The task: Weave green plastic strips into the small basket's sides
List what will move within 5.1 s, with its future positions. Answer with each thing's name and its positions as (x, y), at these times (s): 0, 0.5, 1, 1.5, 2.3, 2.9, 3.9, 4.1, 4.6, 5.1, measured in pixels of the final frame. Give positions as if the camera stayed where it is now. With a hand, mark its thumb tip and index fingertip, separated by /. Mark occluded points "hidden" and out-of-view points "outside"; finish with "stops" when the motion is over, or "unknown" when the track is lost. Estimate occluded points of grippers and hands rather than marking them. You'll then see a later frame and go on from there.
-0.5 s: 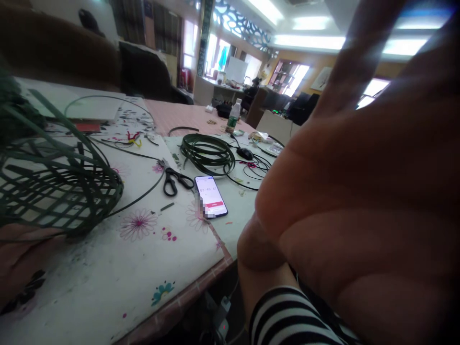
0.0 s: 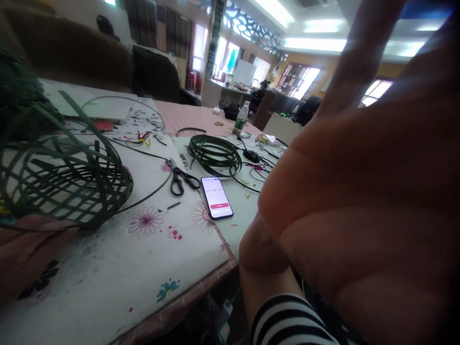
small unfinished green woven basket: hidden (69, 186) (40, 188) (30, 189) (50, 184) (48, 183) (51, 180) (32, 187) (23, 187) (23, 186)

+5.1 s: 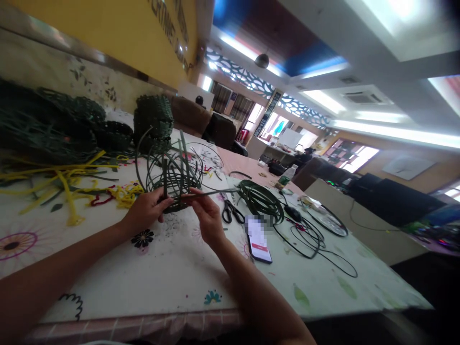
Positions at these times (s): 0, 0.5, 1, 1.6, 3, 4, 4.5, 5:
small unfinished green woven basket: (175, 182) (181, 185) (180, 186) (177, 189) (185, 187) (185, 185) (180, 190) (176, 195)
right hand: (190, 202)/(185, 193) (190, 201)/(194, 191) (184, 206)/(188, 198) (192, 201)/(196, 185) (185, 211)/(181, 215) (189, 211)/(184, 215) (220, 190)/(218, 184) (198, 206)/(197, 193)

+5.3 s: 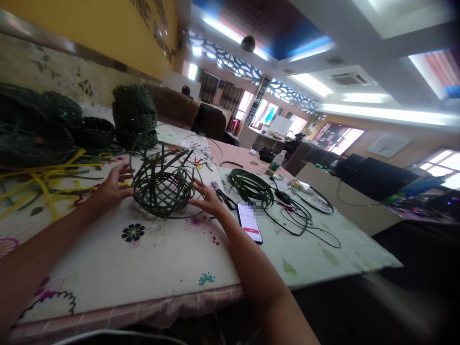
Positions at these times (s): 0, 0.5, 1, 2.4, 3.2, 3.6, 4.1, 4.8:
small unfinished green woven basket: (163, 187) (164, 190) (165, 187) (170, 184) (166, 180) stops
left hand: (144, 188)/(132, 169) (141, 190)/(142, 176) (140, 190)/(141, 184) (154, 202)/(152, 198) (157, 194)/(151, 196) (159, 194)/(154, 195) (161, 197)/(157, 199) (161, 193)/(155, 195)
right hand: (186, 202)/(186, 183) (184, 203)/(185, 183) (184, 203)/(184, 187) (187, 201)/(184, 189) (166, 206)/(162, 211) (168, 206)/(159, 207) (170, 203)/(164, 203) (170, 199)/(177, 194)

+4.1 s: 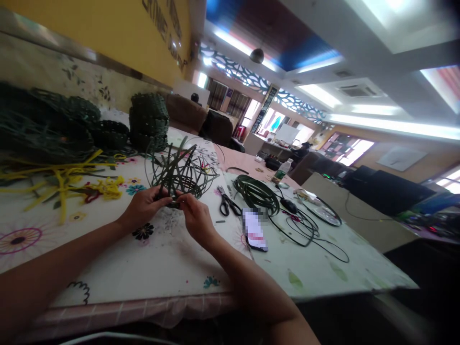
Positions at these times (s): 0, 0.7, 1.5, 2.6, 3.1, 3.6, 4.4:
left hand: (172, 198)/(167, 200) (172, 194)/(165, 195) (173, 194)/(166, 196) (172, 193)/(165, 195) (168, 192)/(163, 193) (169, 192)/(157, 177) (170, 194)/(166, 194)
right hand: (180, 204)/(174, 204) (180, 200)/(187, 196) (176, 203)/(178, 199) (186, 199)/(184, 206) (185, 203)/(181, 208) (190, 198)/(185, 205) (197, 191)/(194, 194)

